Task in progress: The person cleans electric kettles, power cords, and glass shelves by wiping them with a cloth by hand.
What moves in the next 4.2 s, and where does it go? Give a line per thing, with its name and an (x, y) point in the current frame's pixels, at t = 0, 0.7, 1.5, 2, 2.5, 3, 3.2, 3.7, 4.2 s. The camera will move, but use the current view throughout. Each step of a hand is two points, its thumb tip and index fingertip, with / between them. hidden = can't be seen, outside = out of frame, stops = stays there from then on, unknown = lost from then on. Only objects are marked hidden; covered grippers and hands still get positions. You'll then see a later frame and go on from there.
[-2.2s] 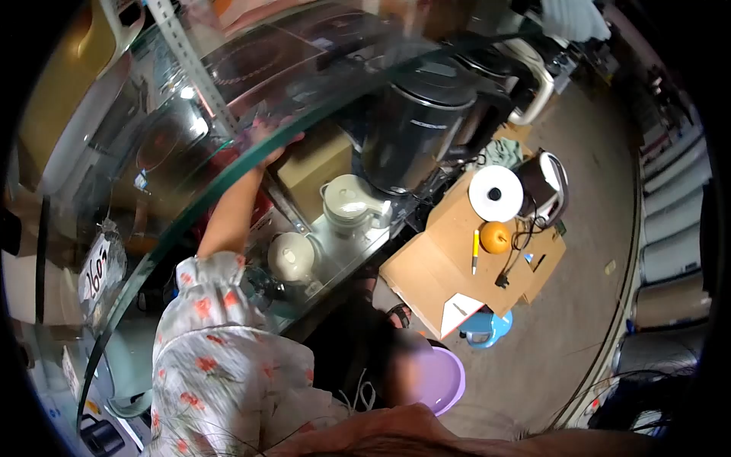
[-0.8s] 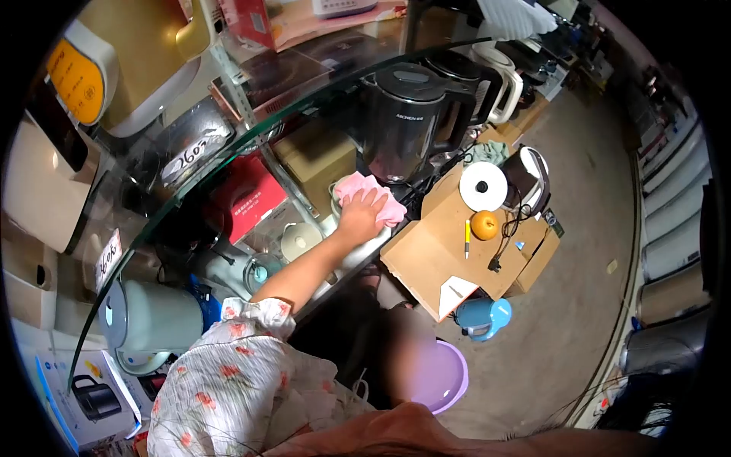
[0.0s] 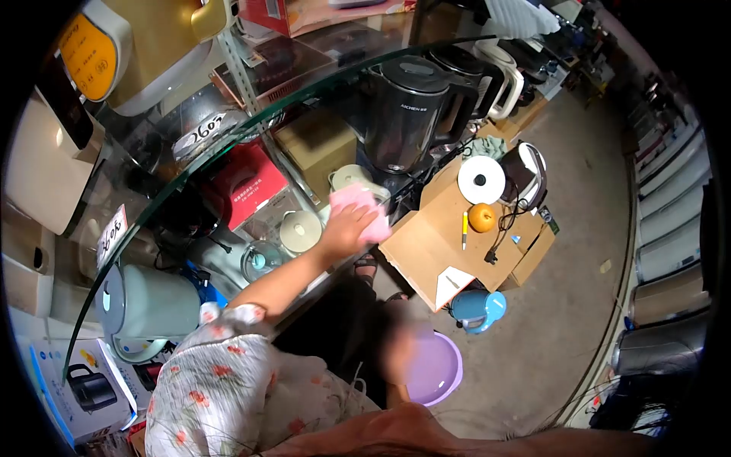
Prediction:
pink cloth: (359, 213) (342, 188) (312, 121) (338, 143) (324, 227) (334, 228) (324, 242) (335, 254) (353, 276)
left hand: (365, 241)/(376, 213) (344, 196)/(345, 178) (314, 124)/(308, 112) (348, 160)/(352, 142) (332, 255)/(347, 228) (346, 255)/(349, 223) (324, 243)/(307, 213) (314, 245)/(309, 243) (302, 266)/(300, 264)
right hand: (393, 336)/(398, 326) (394, 336)/(399, 325) (403, 335)/(405, 325) (398, 332)/(405, 322) (400, 331)/(404, 321) (374, 300)/(380, 288) (351, 252)/(365, 241) (364, 259)/(367, 253) (400, 271)/(394, 257)

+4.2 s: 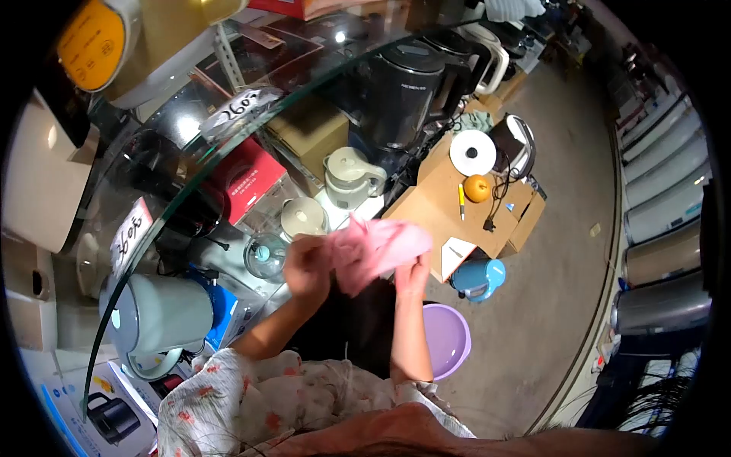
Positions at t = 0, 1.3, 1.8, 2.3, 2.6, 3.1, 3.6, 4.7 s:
pink cloth: (371, 251) (360, 205) (359, 205) (349, 202) (351, 205) (360, 203) (351, 198) (363, 198)
left hand: (325, 247)/(323, 244) (308, 211)/(305, 197) (315, 216)/(309, 199) (308, 251)/(315, 225) stops
right hand: (413, 243)/(405, 230) (381, 180)/(370, 178) (367, 185)/(362, 187) (370, 183)/(376, 186) (368, 187)/(357, 198) (373, 179)/(361, 182) (361, 185)/(355, 190) (381, 172)/(368, 177)

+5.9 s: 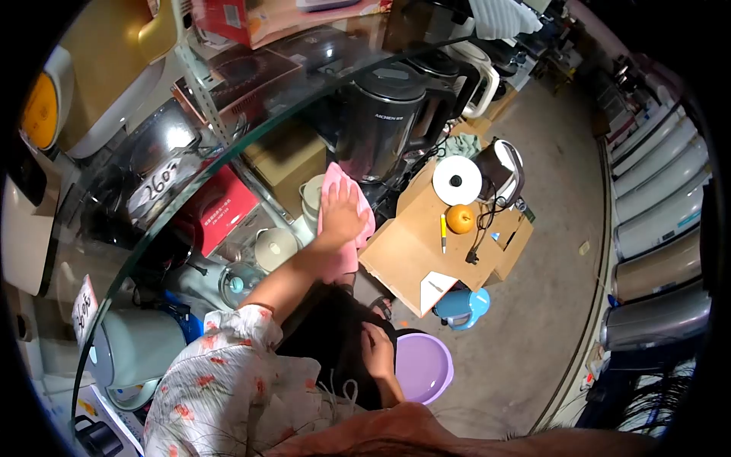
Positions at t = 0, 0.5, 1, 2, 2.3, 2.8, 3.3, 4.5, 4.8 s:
pink cloth: (344, 223) (366, 212) (376, 209) (232, 297) (280, 244) (311, 136) (299, 168) (414, 332) (411, 327)
left hand: (363, 211)/(353, 185) (378, 222)/(370, 192) (376, 216)/(385, 194) (225, 290)/(206, 268) (294, 248)/(276, 216) (321, 126)/(311, 113) (299, 164)/(296, 144) (401, 207)/(394, 196) (394, 212)/(387, 209)
right hand: (364, 334)/(365, 324) (376, 331)/(375, 324) (379, 333)/(378, 327) (401, 381)/(400, 375) (398, 380)/(398, 377) (397, 370)/(397, 370) (403, 359)/(404, 356) (430, 332)/(415, 327) (428, 328)/(418, 319)

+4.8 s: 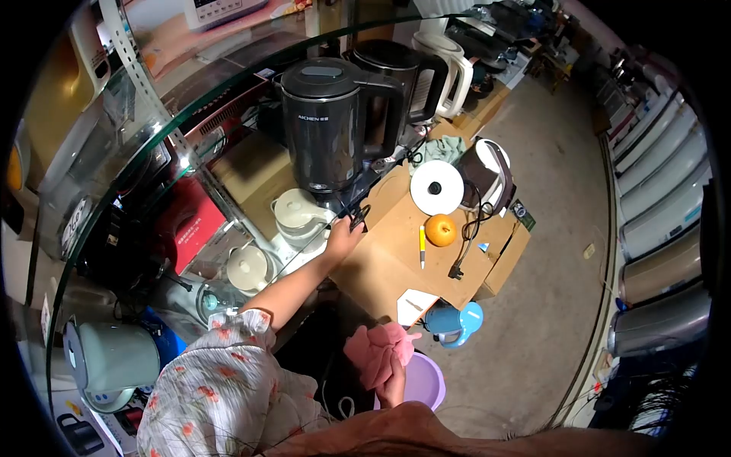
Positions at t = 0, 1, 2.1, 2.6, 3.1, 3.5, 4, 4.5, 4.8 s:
pink cloth: (378, 352) (326, 246) (299, 215) (285, 240) (260, 263) (273, 261) (255, 284) (287, 219) (280, 220)
black power cord with plug: (356, 216) (298, 249) (254, 253) (253, 260) (230, 289) (230, 278) (235, 254) (239, 260) (233, 254)
left hand: (362, 226)/(356, 223) (315, 252)/(323, 244) (252, 256)/(259, 245) (253, 257)/(262, 246) (244, 274)/(255, 276) (236, 275)/(246, 273) (232, 289)/(237, 283) (225, 272)/(234, 277) (212, 257)/(224, 265)
right hand: (396, 354)/(387, 343) (324, 255)/(339, 241) (294, 223)/(293, 215) (289, 252)/(289, 244) (269, 274)/(267, 257) (267, 268)/(272, 255) (255, 267)/(255, 258) (290, 211)/(298, 206) (273, 236)/(280, 225)

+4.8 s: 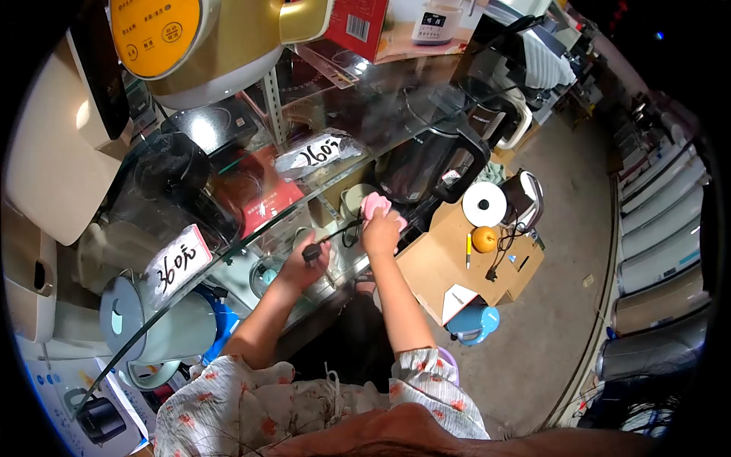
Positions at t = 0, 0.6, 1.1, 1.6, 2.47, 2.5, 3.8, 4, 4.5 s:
pink cloth: (378, 209) (388, 215) (461, 201) (419, 227) (345, 333) (349, 329) (305, 190) (364, 171) (327, 179)
black electric kettle: (425, 160) (425, 160) (427, 159) (399, 173) (313, 237) (313, 237) (294, 247) (295, 221) (295, 225)
black power cord with plug: (347, 230) (344, 228) (351, 224) (324, 232) (253, 318) (255, 318) (224, 294) stops
left hand: (309, 231)/(323, 240) (302, 229)/(316, 236) (314, 241)/(323, 238) (288, 263)/(295, 258) (288, 364)/(285, 342) (293, 363)/(289, 341) (306, 297)/(270, 247) (305, 294)/(271, 245) (310, 297)/(279, 244)
right hand: (370, 222)/(377, 213) (373, 219)/(377, 211) (466, 202)/(497, 184) (421, 210)/(439, 187) (361, 315)/(351, 310) (369, 311)/(359, 304) (305, 198)/(313, 171) (366, 152)/(374, 146) (292, 161)/(315, 157)

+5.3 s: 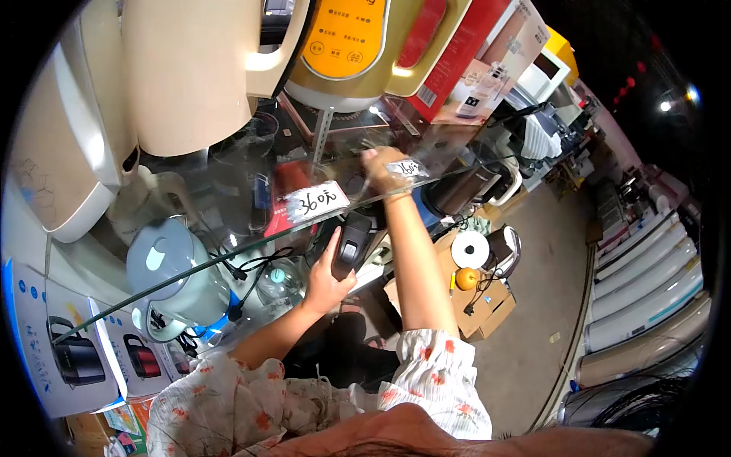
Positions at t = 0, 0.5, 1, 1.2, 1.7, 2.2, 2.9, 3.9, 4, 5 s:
pink cloth: (377, 162) (375, 186) (375, 188) (403, 260) (390, 244) (364, 309) (355, 220) (305, 226) (313, 245) (341, 318)
black electric kettle: (349, 223) (346, 234) (348, 229) (353, 224) (350, 232) (358, 238) (358, 232) (348, 236) (348, 235) (360, 236)
left hand: (351, 272)/(336, 227) (355, 271)/(340, 228) (354, 271)/(340, 229) (354, 272)/(339, 228) (355, 270)/(341, 228) (349, 305)/(321, 258) (361, 229)/(359, 197) (314, 226)/(310, 208) (314, 245)/(304, 226) (333, 330)/(336, 311)
right hand: (368, 155)/(374, 163) (353, 199)/(358, 188) (369, 225)/(370, 218) (421, 217)/(420, 213) (392, 173)/(397, 175) (385, 285)/(386, 278) (328, 275)/(350, 260) (329, 276)/(344, 261) (329, 275)/(344, 259) (333, 329)/(339, 296)

